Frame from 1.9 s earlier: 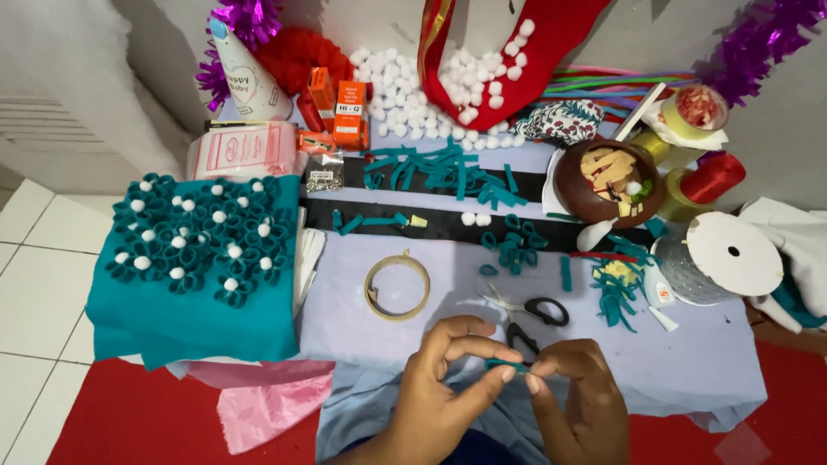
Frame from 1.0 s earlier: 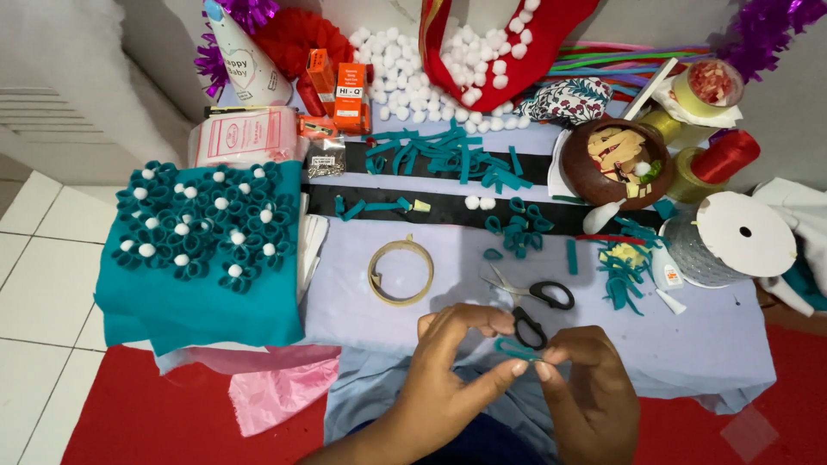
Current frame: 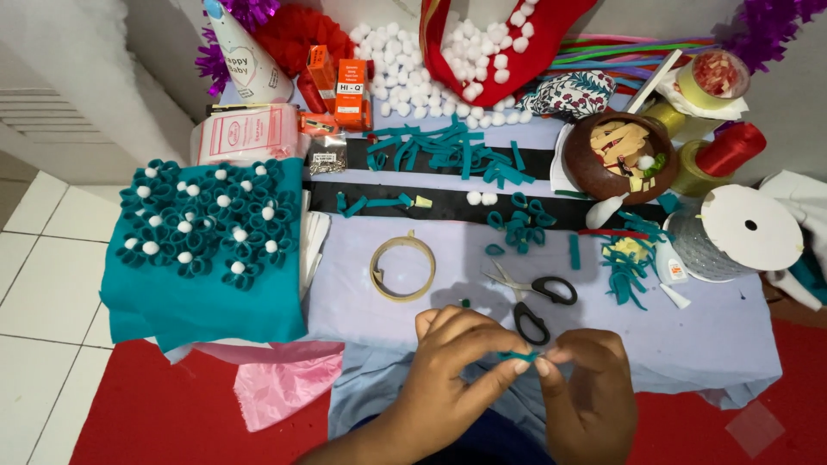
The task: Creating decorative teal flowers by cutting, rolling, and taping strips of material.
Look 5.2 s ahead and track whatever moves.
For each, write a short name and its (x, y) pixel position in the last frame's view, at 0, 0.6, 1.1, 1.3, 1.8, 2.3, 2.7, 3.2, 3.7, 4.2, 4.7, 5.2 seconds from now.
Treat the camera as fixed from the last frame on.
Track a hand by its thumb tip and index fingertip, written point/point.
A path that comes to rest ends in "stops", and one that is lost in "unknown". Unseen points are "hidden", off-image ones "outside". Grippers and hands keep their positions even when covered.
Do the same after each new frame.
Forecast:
teal fabric strip loop: (518, 357) (514, 360) (512, 370) (516, 361) (512, 349) (508, 344) (501, 336) (518, 337) (519, 343) (532, 352) (480, 346) (453, 332)
small yellow tape piece: hidden hidden hidden hidden (533, 356) (527, 350) (520, 339) (537, 339) (547, 342) (556, 345) (670, 273) hidden
left hand: (526, 362)/(526, 352) (521, 362)/(518, 353) (520, 365)/(521, 359) (517, 366)/(521, 354) (510, 356)/(512, 353) (507, 347)/(506, 353) (501, 341)/(498, 341) (515, 343)/(513, 343) (519, 351)/(515, 352) (522, 359)/(513, 363) (477, 351)/(473, 353) (449, 342)/(447, 340)
right hand: (542, 358)/(550, 357) (537, 360)/(532, 350) (533, 372)/(534, 368) (537, 362)/(535, 365) (536, 366)/(534, 354) (533, 365)/(542, 352) (571, 340)/(562, 342) (589, 323)/(589, 316) (539, 346)/(541, 343) (580, 343)/(576, 344) (663, 277)/(654, 268) (653, 248)/(650, 251)

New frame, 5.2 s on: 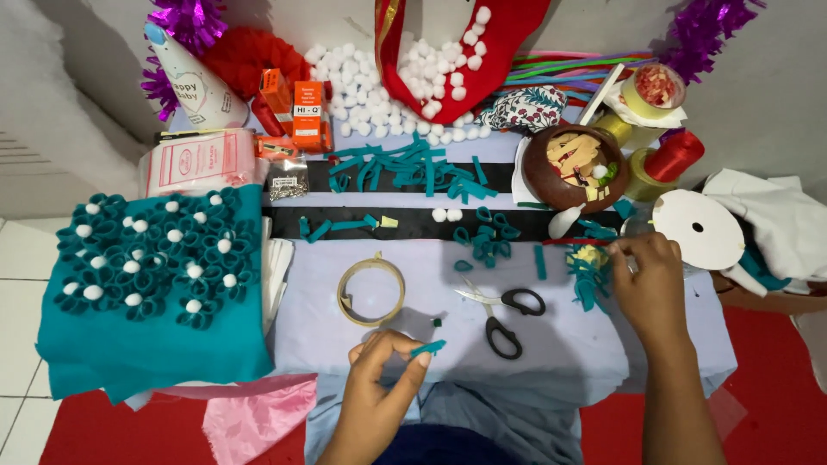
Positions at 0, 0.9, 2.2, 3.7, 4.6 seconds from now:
teal fabric strip loop: (429, 347) (460, 307) (450, 296) stops
yellow tape roll: (371, 291) (371, 291) (371, 291) (371, 291) (427, 387)
black-handled scissors: (500, 307) (500, 307) (500, 307) (499, 309) (503, 330)
left hand: (425, 358)/(424, 357) (456, 313)/(456, 308) (587, 259)/(598, 260) (466, 307)/(458, 283) (412, 412)/(437, 314)
right hand: (616, 249)/(613, 251) (617, 263)/(605, 256) (671, 281)/(667, 272) (519, 345)/(529, 308) (513, 352)/(528, 321)

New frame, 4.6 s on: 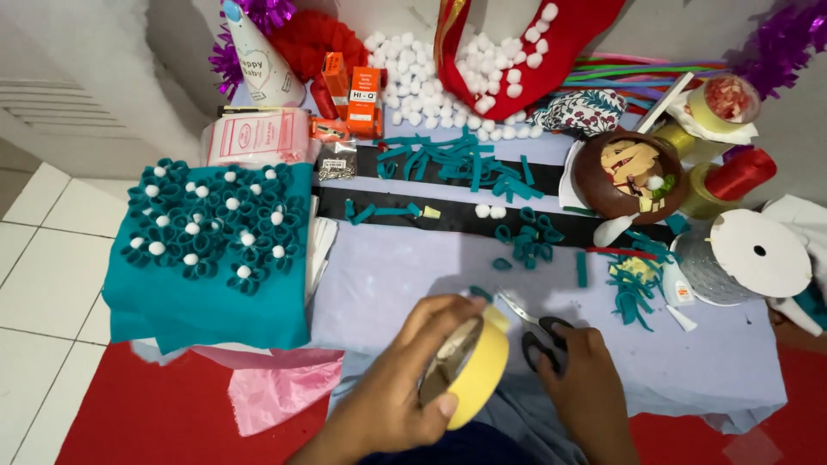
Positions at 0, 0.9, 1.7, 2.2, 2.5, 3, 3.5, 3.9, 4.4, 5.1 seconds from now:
yellow tape roll: (465, 368) (495, 435) (497, 429) (492, 426) (493, 431) (489, 435) (494, 427) (474, 429) (471, 419) (468, 424)
black-handled scissors: (535, 329) (579, 427) (568, 417) (571, 417) (570, 418) (576, 418) (565, 413) (606, 416) (612, 392) (612, 386)
left hand: (453, 387)/(479, 301) outside/(538, 369) outside/(540, 363) outside/(534, 356) outside/(535, 360) outside/(529, 355) outside/(537, 353) (459, 454)/(527, 361) (454, 441)/(532, 357) (453, 446)/(526, 364)
right hand: (539, 354)/(558, 325) (562, 462)/(548, 438) (545, 447)/(565, 445) (555, 454)/(574, 449) (556, 451)/(572, 447) (561, 449)/(581, 445) (545, 444)/(534, 410) (627, 444)/(592, 429) (628, 464)/(641, 408) (634, 463)/(653, 407)

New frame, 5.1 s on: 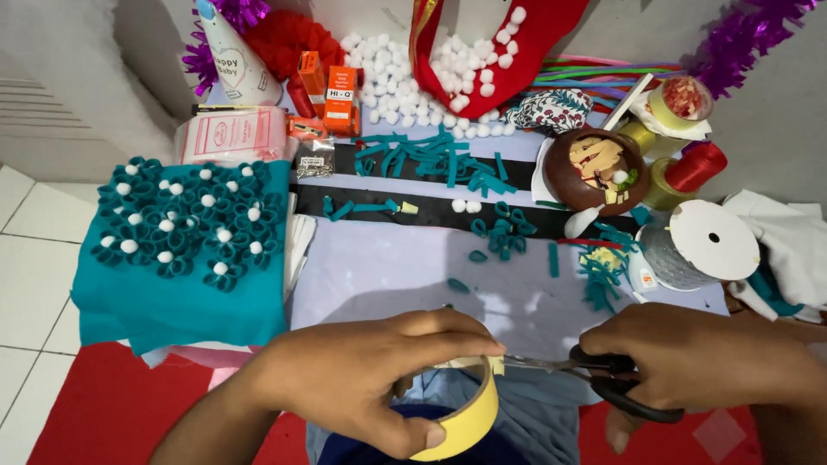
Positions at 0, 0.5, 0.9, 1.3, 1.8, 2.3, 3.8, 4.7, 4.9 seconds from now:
teal fabric strip loop: (457, 285) (457, 285) (457, 285) (457, 285) (457, 285) (457, 285) (473, 297) (503, 358) (511, 355)
yellow tape roll: (445, 407) (437, 414) (436, 420) (428, 419) (388, 273) (380, 275) stops
black-handled scissors: (584, 368) (586, 369) (588, 372) (587, 376) (541, 313) (503, 352) (531, 320) (528, 310) (528, 310)
small yellow tape piece: hidden hidden hidden (501, 396) (505, 277) (478, 312) (469, 265) (492, 316) (500, 318)
left hand: (432, 431)/(502, 349) (422, 441)/(503, 363) (419, 443)/(504, 367) (416, 442)/(500, 372) (406, 306)/(413, 242) (469, 314)/(469, 308) (470, 308)/(468, 276) (499, 375)/(485, 330) (501, 372)/(496, 336)
right hand: (608, 443)/(624, 388) (616, 445)/(638, 389) (614, 448)/(643, 385) (614, 440)/(642, 397) (534, 362)/(531, 330) (477, 390)/(510, 368) (534, 329)/(550, 303) (523, 372)/(526, 351) (525, 367)/(530, 348)

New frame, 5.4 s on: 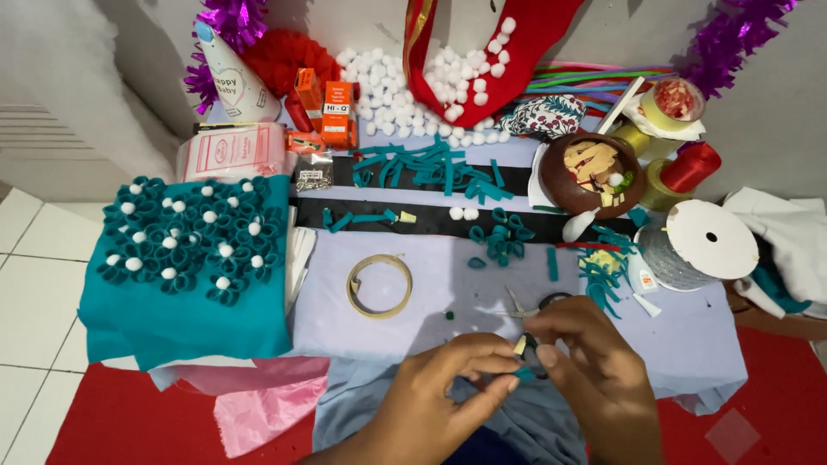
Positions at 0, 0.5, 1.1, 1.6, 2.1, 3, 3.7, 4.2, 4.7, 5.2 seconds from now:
teal fabric strip loop: (523, 373) (515, 368) (504, 368) (507, 371) (509, 374) (520, 373) (518, 368) (520, 384) (508, 361) (510, 361)
small yellow tape piece: (521, 345) (550, 333) (553, 373) (532, 382) (528, 378) (524, 373) hidden hidden hidden hidden
left hand: (513, 384)/(511, 345) (505, 376)/(501, 328) (509, 373)/(510, 357) (511, 377)/(511, 359) (515, 382)/(515, 365) (510, 374)/(506, 372) (509, 368)/(508, 369) (504, 378)/(511, 381) (499, 374)/(502, 347) (495, 371)/(490, 336)
right hand: (544, 345)/(530, 326) (536, 376)/(560, 329) (552, 378)/(561, 358) (538, 382)/(540, 377) (531, 377)/(539, 368) (526, 381)/(535, 381) (525, 371)/(520, 362) (524, 386)/(519, 374) (535, 367)/(533, 364) (518, 372)/(523, 369)

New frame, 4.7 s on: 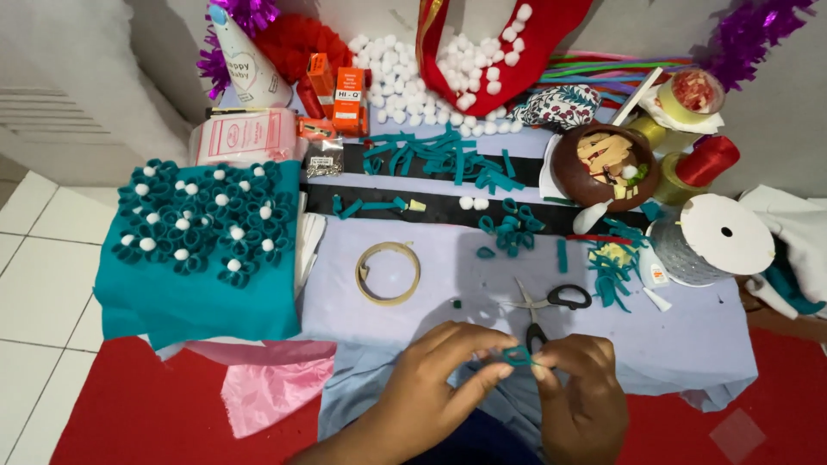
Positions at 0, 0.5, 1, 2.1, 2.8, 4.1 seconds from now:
teal fabric strip loop: (517, 357) (519, 357) (518, 346) (511, 254) (530, 287) (517, 274)
left hand: (508, 369)/(511, 342) (503, 366)/(499, 332) (500, 386)/(512, 325) (415, 317)/(423, 299) (424, 303)/(403, 253) (434, 309)/(409, 256)
right hand: (543, 364)/(542, 361) (526, 369)/(531, 366) (521, 357)/(527, 356) (501, 252)/(506, 247) (542, 279)/(536, 276) (531, 264)/(523, 257)

